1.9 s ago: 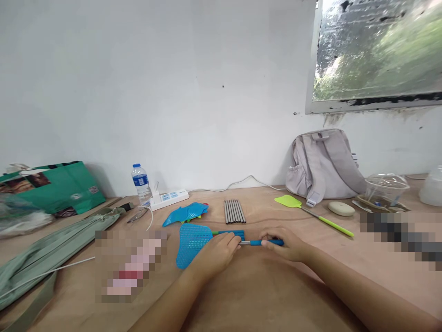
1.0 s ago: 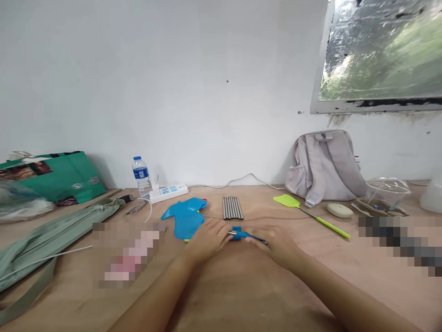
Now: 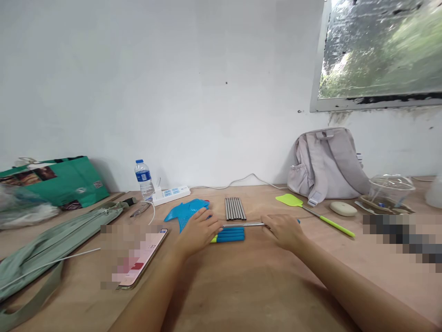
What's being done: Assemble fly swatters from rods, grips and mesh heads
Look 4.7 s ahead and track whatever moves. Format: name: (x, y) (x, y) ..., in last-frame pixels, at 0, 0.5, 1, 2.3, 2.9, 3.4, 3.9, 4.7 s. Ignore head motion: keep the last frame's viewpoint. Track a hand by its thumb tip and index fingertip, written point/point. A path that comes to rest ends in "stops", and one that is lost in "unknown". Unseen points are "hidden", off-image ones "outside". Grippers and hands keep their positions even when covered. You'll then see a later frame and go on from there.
blue telescopic fly swatter: (238, 225) (241, 219) (245, 216) (225, 216) (223, 218) (226, 221) (224, 217) (233, 217)
left hand: (222, 230)/(220, 229) (209, 223)/(210, 222) (205, 221)/(205, 222) (193, 218)/(193, 218) (182, 219)/(184, 220) (179, 221)/(183, 221) (181, 215)/(180, 211) (131, 207)/(121, 209)
right hand: (265, 226)/(266, 229) (281, 215)/(287, 219) (298, 210)/(305, 214) (306, 211)/(311, 214) (313, 214)/(318, 217) (321, 220)/(326, 222) (311, 223)/(315, 227) (332, 218)/(338, 222)

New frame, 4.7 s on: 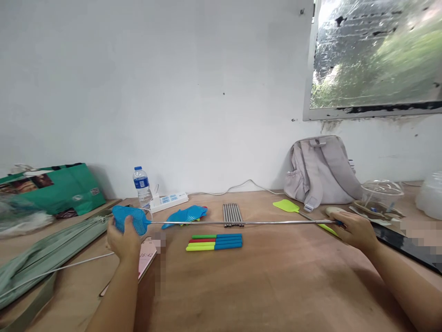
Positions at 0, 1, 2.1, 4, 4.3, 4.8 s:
blue telescopic fly swatter: (231, 223) (241, 222) (247, 223) (259, 237) (258, 238) (286, 206)
left hand: (130, 214)/(120, 216) (135, 212)/(134, 217) (191, 213)/(178, 218) (226, 241)/(222, 230) (238, 244)/(231, 239) (200, 220)/(198, 217)
right hand: (327, 223)/(334, 227) (331, 221)/(349, 228) (307, 225)/(312, 232) (294, 237)/(303, 243) (285, 246)/(284, 244) (308, 218)/(302, 216)

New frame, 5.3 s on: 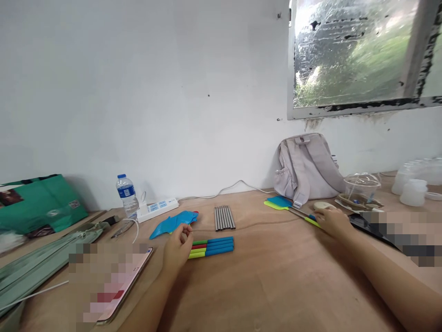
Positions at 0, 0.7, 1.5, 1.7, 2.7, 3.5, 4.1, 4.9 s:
blue telescopic fly swatter: (284, 209) (298, 215) stops
telescopic metal rod: (232, 217) (230, 217) (248, 219) (249, 221) (253, 236) (256, 236) (258, 235) (255, 243)
blue handle grip: (220, 251) (220, 251) (220, 253) (220, 253) (221, 251) (224, 248) (226, 248) (238, 254)
left hand: (191, 234)/(192, 233) (210, 247)/(215, 246) (213, 259)/(220, 252) (214, 258)/(221, 252) (215, 256)/(222, 251) (219, 251)/(223, 249) (219, 251)/(224, 250) (235, 259)/(234, 254)

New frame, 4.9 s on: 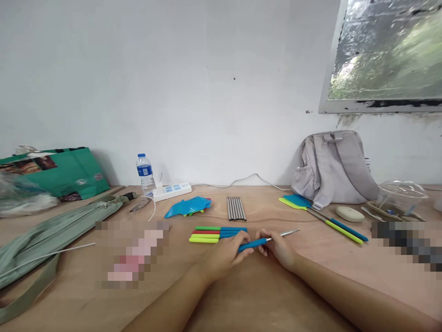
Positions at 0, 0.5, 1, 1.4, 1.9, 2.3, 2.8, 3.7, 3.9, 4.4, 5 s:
telescopic metal rod: (278, 237) (272, 236) (263, 236) (267, 242) (264, 246) (267, 237) (278, 222) (289, 220) (288, 220) (288, 218) (293, 225)
blue handle grip: (253, 244) (243, 242) (236, 239) (250, 249) (254, 251) (248, 243) (272, 205) (313, 211) (313, 211) (315, 219) (323, 227)
blue mesh swatter head: (184, 207) (184, 207) (184, 207) (184, 207) (184, 207) (184, 207) (183, 207) (185, 208) (185, 207) (185, 198) (239, 231)
left hand: (250, 249)/(249, 245) (243, 247)/(242, 245) (238, 244)/(238, 238) (252, 255)/(248, 248) (254, 256)/(251, 249) (247, 248)/(246, 236) (185, 215)/(188, 204) (181, 221)/(188, 207) (181, 220)/(189, 210) (183, 204)/(184, 196) (233, 224)/(232, 213)
right hand: (262, 229)/(261, 246) (255, 231)/(258, 239) (264, 240)/(265, 241) (266, 245)/(267, 249) (263, 247)/(262, 252) (262, 242)/(264, 240) (270, 219)/(277, 227) (289, 207)/(289, 224) (287, 209)/(287, 222) (283, 214)/(279, 215) (288, 220)/(283, 222)

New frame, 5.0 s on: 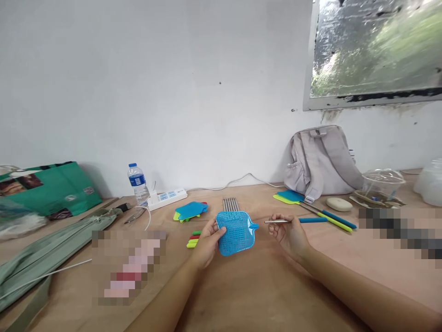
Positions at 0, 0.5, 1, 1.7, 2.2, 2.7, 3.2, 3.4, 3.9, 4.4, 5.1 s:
telescopic metal rod: (287, 221) (280, 225) (277, 226) (277, 237) (274, 229) (268, 226) (268, 234) (265, 238) (263, 245) (258, 244) (265, 240)
blue handle grip: (314, 220) (307, 219) (306, 222) (304, 232) (298, 223) (293, 224) (298, 235) (296, 239) (296, 249) (293, 255) (296, 238)
blue mesh swatter head: (235, 232) (236, 234) (235, 234) (232, 243) (235, 239) (226, 231) (221, 229) (220, 233) (215, 233) (207, 225) (216, 242)
left hand: (228, 227)/(227, 216) (230, 229)/(229, 217) (229, 228)/(226, 218) (243, 251)/(243, 242) (244, 245)/(244, 233) (227, 227)/(212, 208) (245, 242)/(249, 232) (245, 242)/(246, 236) (238, 245)/(243, 241) (231, 239)/(235, 237) (248, 243)/(250, 239)
right hand: (282, 217)/(278, 219) (275, 218)/(272, 225) (273, 221)/(267, 227) (270, 233)/(273, 251) (267, 224)/(275, 238) (271, 220)/(276, 226) (262, 229)/(265, 234) (258, 236)/(263, 239) (256, 244)/(256, 252) (254, 246)/(252, 250) (255, 233)/(261, 242)

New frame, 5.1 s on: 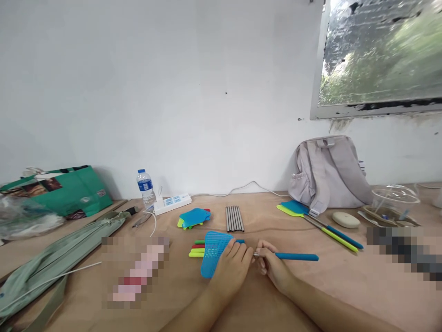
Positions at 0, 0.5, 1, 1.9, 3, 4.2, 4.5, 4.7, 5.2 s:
telescopic metal rod: (265, 255) (258, 250) (254, 236) (239, 235) (240, 232) stops
blue handle grip: (297, 256) (288, 255) (304, 237) (307, 237) (323, 232) (315, 232) (318, 230) (323, 229) (329, 227)
blue mesh swatter head: (217, 255) (205, 241) (189, 230) (157, 239) (151, 237) (143, 237) (143, 236) (142, 237) (138, 237)
left hand: (248, 257)/(251, 252) (233, 249)/(237, 247) (213, 234)/(216, 235) (226, 239)/(220, 241) (213, 234)/(210, 236) (209, 235)/(207, 236) (209, 236)/(208, 236) (207, 236)/(206, 235) (202, 235)/(204, 233)
right hand: (256, 248)/(262, 258) (253, 247)/(259, 256) (273, 232)/(279, 240) (273, 232)/(281, 240) (288, 230)/(297, 237) (281, 233)/(283, 238) (285, 232)/(286, 236) (287, 230)/(288, 234) (293, 227)/(296, 232)

